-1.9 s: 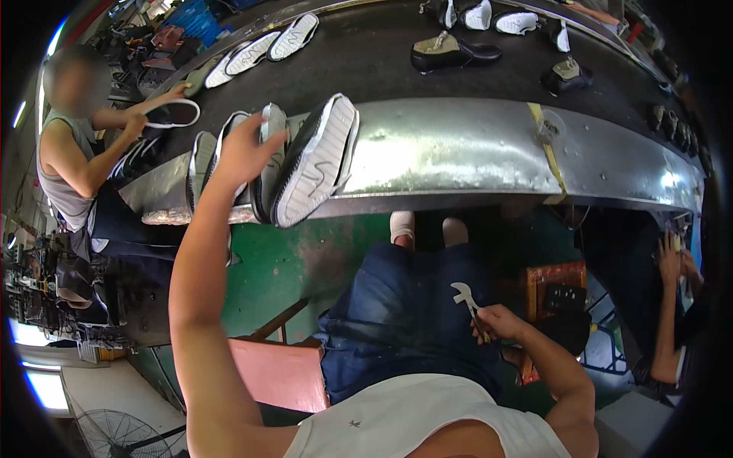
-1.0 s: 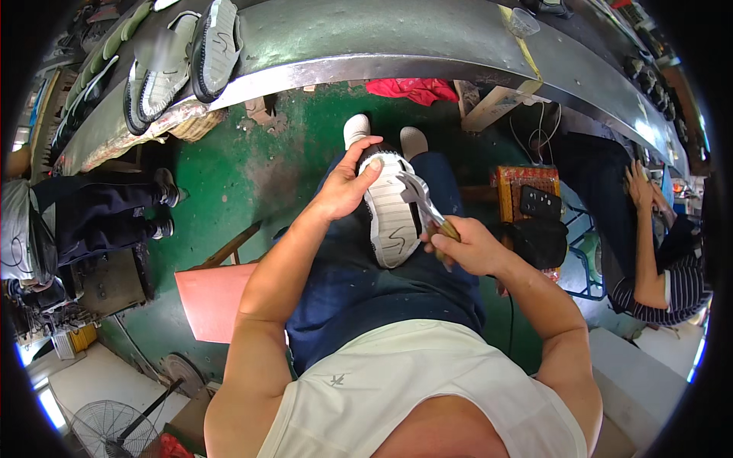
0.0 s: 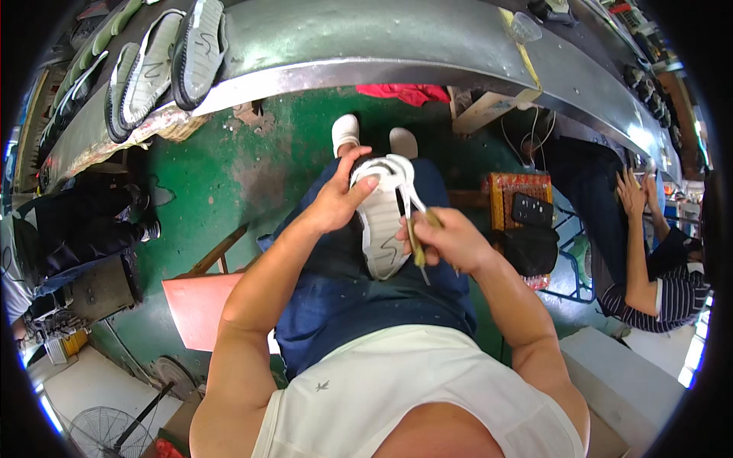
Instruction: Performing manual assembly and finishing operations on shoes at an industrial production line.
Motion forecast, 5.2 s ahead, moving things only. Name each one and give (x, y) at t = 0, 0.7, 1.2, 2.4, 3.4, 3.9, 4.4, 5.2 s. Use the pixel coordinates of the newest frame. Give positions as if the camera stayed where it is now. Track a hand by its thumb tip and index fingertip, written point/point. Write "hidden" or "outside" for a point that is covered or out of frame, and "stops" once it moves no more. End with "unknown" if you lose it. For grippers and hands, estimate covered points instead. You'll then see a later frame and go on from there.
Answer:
metal lasting pliers with hammer head: (411, 200) (409, 198) (430, 180) (431, 253) (443, 219) (430, 203) (464, 228) (438, 244)
black shoe with white insole marked S: (384, 215) (389, 217) (381, 211) (416, 223) (408, 217) (409, 215) (411, 210) (396, 220)
left hand: (373, 179)/(369, 150) (375, 174)/(378, 151) (348, 195)/(364, 136) (392, 256)/(387, 216) (395, 231)/(400, 198) (402, 240)/(409, 207) (383, 259)/(387, 196) (380, 233)/(372, 238)
right hand: (415, 227)/(405, 235) (428, 225)/(431, 214) (414, 217)/(427, 205) (458, 264)/(452, 246) (457, 243)/(463, 235) (437, 222)/(448, 219) (465, 239)/(457, 246) (450, 271)/(444, 249)

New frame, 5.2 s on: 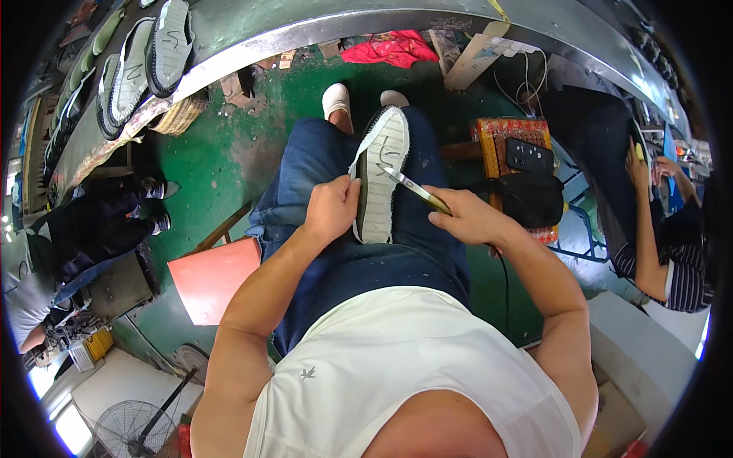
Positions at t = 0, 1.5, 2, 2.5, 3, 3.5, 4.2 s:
metal lasting pliers with hammer head: (418, 190) (411, 179) (402, 130) (416, 177) (402, 198) (396, 205) (393, 201)
left hand: (358, 185)/(351, 192) (372, 162)/(378, 137) (373, 161)/(363, 135) (382, 167)/(378, 151) (382, 165)/(377, 153) (382, 164)/(378, 154) (375, 163)/(368, 153)
right hand: (433, 217)/(426, 195) (417, 186)/(410, 197) (406, 144)/(415, 165) (425, 200)/(435, 209) (426, 211)/(417, 184) (415, 225)/(415, 214) (402, 215)/(405, 208)

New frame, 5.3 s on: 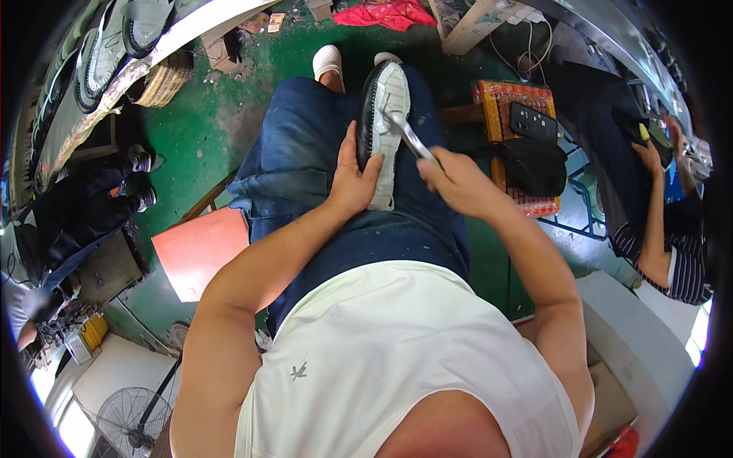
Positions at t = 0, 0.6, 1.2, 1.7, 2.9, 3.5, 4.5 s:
metal lasting pliers with hammer head: (413, 142) (443, 152) (437, 135) (439, 114) (390, 110) (375, 95) (375, 98)
black shoe with white insole marked S: (384, 135) (371, 133) outside outside hidden hidden hidden
black shoe with white insole marked S: (148, 21) (148, 21) (148, 21) (163, 31) (357, 128) stops
left hand: (379, 159)/(350, 124) (357, 162)/(345, 126) unknown
right hand: (416, 181)/(432, 190) (440, 161)/(439, 177) (443, 141)/(434, 159) (446, 113)/(436, 136) (395, 144)/(388, 141) (384, 119)/(386, 112) (387, 119)/(396, 116)

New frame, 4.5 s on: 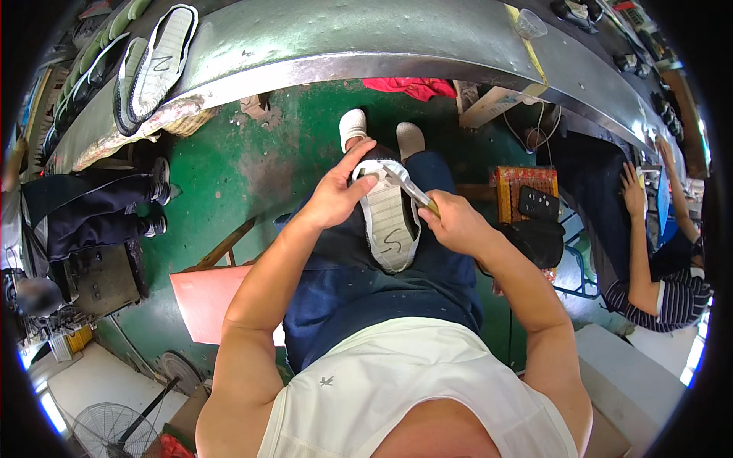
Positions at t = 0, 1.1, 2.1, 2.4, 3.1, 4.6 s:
metal lasting pliers with hammer head: (413, 191) (427, 160) (447, 252) (428, 235) (441, 234) (445, 225)
black shoe with white insole marked S: (388, 212) (406, 218) (415, 213) (413, 208) (417, 200) (414, 210)
left hand: (371, 176)/(372, 146) (415, 244)/(388, 195) (397, 253)/(412, 206) (393, 260)/(402, 205) (382, 201)/(386, 193) (397, 260)/(397, 207)
right hand: (423, 212)/(429, 208) (414, 186)/(413, 178) (460, 269)/(457, 248) (457, 249)/(448, 225) (449, 251)/(446, 224) (446, 242)/(448, 249)

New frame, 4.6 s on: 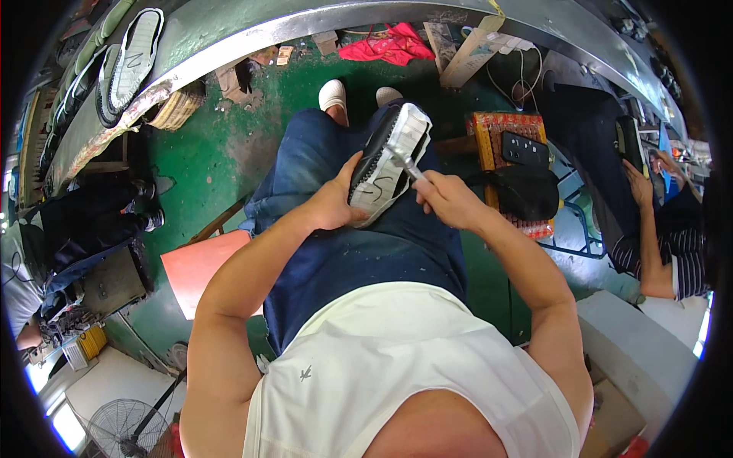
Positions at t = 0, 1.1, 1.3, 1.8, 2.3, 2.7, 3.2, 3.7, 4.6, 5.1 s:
metal lasting pliers with hammer head: (413, 171) (413, 183) (406, 175) (411, 160) (406, 172) (412, 181) (402, 141) (409, 199) (412, 219) (429, 212)
left hand: (367, 212)/(363, 158) (362, 154)/(353, 163) (368, 155)/(356, 166) (365, 140)/(362, 152) (373, 140)/(377, 135) (384, 141)/(383, 138) (397, 148)/(388, 144) (399, 148)/(382, 142) (390, 181)/(367, 141) (381, 210)/(354, 164)
right hand: (415, 186)/(421, 197) (417, 202)/(421, 208) (405, 188)/(401, 193) (416, 178)/(430, 184) (397, 175)/(402, 186) (413, 183)/(406, 194) (410, 146)/(422, 164) (419, 210)/(426, 203) (426, 232)/(432, 222) (434, 234)/(442, 235)

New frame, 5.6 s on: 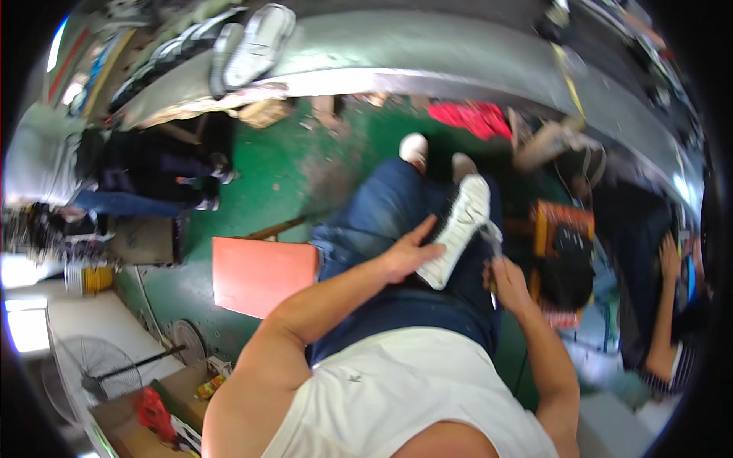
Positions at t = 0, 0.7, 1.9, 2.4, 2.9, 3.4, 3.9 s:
metal lasting pliers with hammer head: (496, 254) (484, 265) (484, 265) (484, 265) (484, 265) (484, 265) (456, 278)
black shoe with white insole marked S: (455, 231) (465, 99) (518, 5) (522, 11) (532, 20) (537, 18) (537, 18)
left hand: (443, 249)/(433, 220) (428, 81)/(478, 96) (286, 84)/(302, 80) (282, 101)/(298, 99) (297, 100)/(309, 99) (245, 75)/(233, 69) (246, 52)/(233, 59)
right hand: (495, 260)/(486, 270) (501, 209)/(511, 177) (511, 13)/(541, 7) (533, 4)/(551, 12) (544, 11)/(560, 18) outside (468, 280)/(486, 267)

